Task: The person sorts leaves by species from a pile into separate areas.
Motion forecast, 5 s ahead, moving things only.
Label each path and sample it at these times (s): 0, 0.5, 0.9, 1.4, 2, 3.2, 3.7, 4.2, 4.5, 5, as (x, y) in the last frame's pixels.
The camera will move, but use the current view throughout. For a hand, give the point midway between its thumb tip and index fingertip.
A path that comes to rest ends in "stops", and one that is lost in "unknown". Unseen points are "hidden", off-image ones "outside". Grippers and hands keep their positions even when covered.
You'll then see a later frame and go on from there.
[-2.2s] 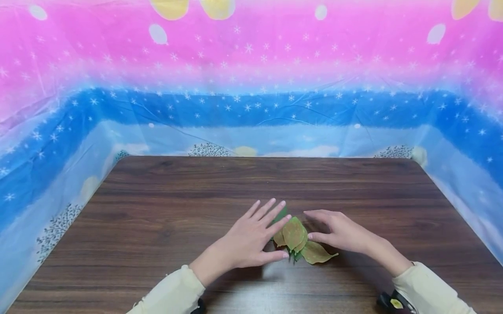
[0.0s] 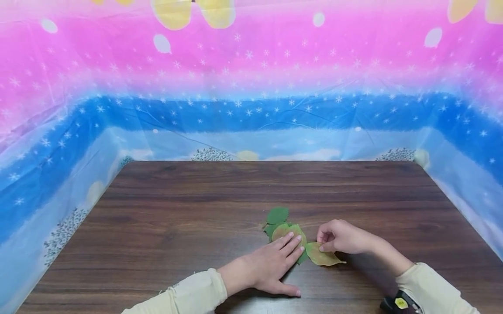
yellow-brown leaf: (321, 255) (314, 236) (316, 213) (323, 190) (321, 184) stops
right hand: (312, 243) (307, 226) (312, 203) (319, 184) stops

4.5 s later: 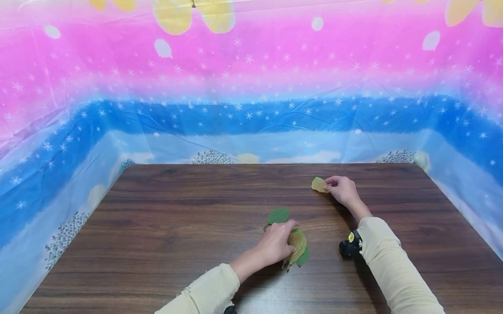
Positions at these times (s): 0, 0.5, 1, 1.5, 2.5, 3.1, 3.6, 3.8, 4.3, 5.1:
yellow-brown leaf: (296, 242) (292, 241) (292, 236) (291, 218) (303, 172) (309, 179) (312, 184) stops
left hand: (291, 235) (288, 229) (287, 224) (285, 209) (297, 171) (297, 177) (300, 181) (301, 181) (301, 180) (295, 171)

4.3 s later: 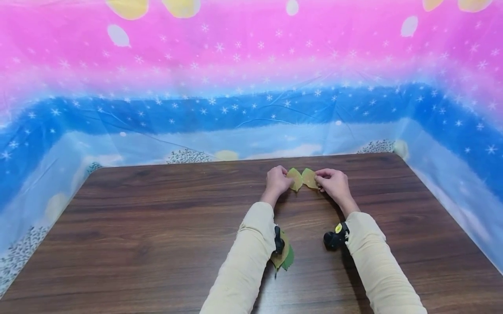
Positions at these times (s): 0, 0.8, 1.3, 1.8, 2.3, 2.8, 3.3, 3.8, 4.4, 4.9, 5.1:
yellow-brown leaf: (281, 251) (281, 251) (281, 251) (281, 251) (281, 251) (277, 248) (277, 248) (276, 247) (279, 232) (273, 200) (268, 190)
left hand: (283, 176) (276, 168) (264, 212) (260, 246) (258, 258) (259, 260) unknown
right hand: (308, 175) (308, 174) (312, 173) (278, 202) (270, 230) (272, 236) (271, 236) (270, 235) (272, 219) (272, 189) (269, 184)

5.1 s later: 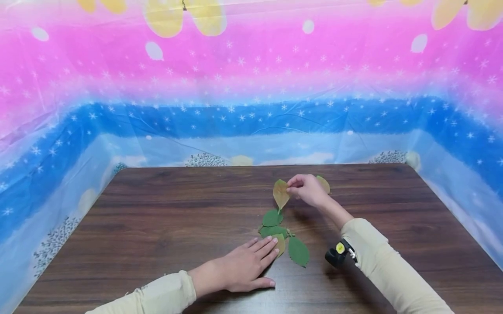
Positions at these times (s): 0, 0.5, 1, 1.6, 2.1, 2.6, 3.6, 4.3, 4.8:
yellow-brown leaf: (281, 194) (285, 184) (286, 183) (290, 185) stops
right hand: (281, 188) (285, 176) (287, 175) (290, 180) (292, 179) (294, 180) (286, 168) (277, 206) (281, 231)

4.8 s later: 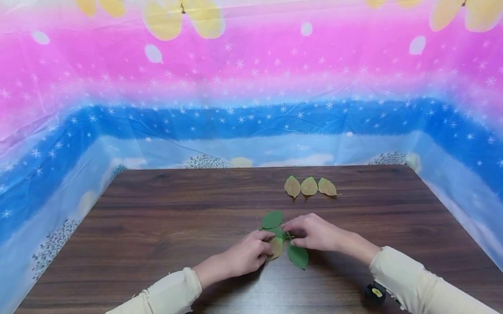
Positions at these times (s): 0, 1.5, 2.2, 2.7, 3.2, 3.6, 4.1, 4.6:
yellow-brown leaf: (275, 248) (271, 249) (269, 223) (269, 190) (270, 184) (274, 185) stops
left hand: (266, 250) (265, 245) (267, 215) (262, 186) (263, 179) (267, 180) (266, 182) (266, 185)
right hand: (280, 233) (280, 243) stops

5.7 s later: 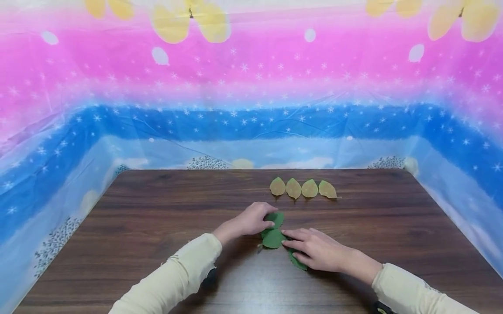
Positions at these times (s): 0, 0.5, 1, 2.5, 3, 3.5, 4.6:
green leaf: (274, 220) (276, 219) (273, 217) (184, 200) stops
green leaf: (297, 260) (297, 260) (297, 260) (297, 260) (297, 260) (300, 254) (297, 231)
left hand: (271, 215) (272, 216) (272, 215) (181, 196) stops
right hand: (281, 245) (281, 245) (281, 245) (281, 244) (281, 244) (289, 245) (286, 219)

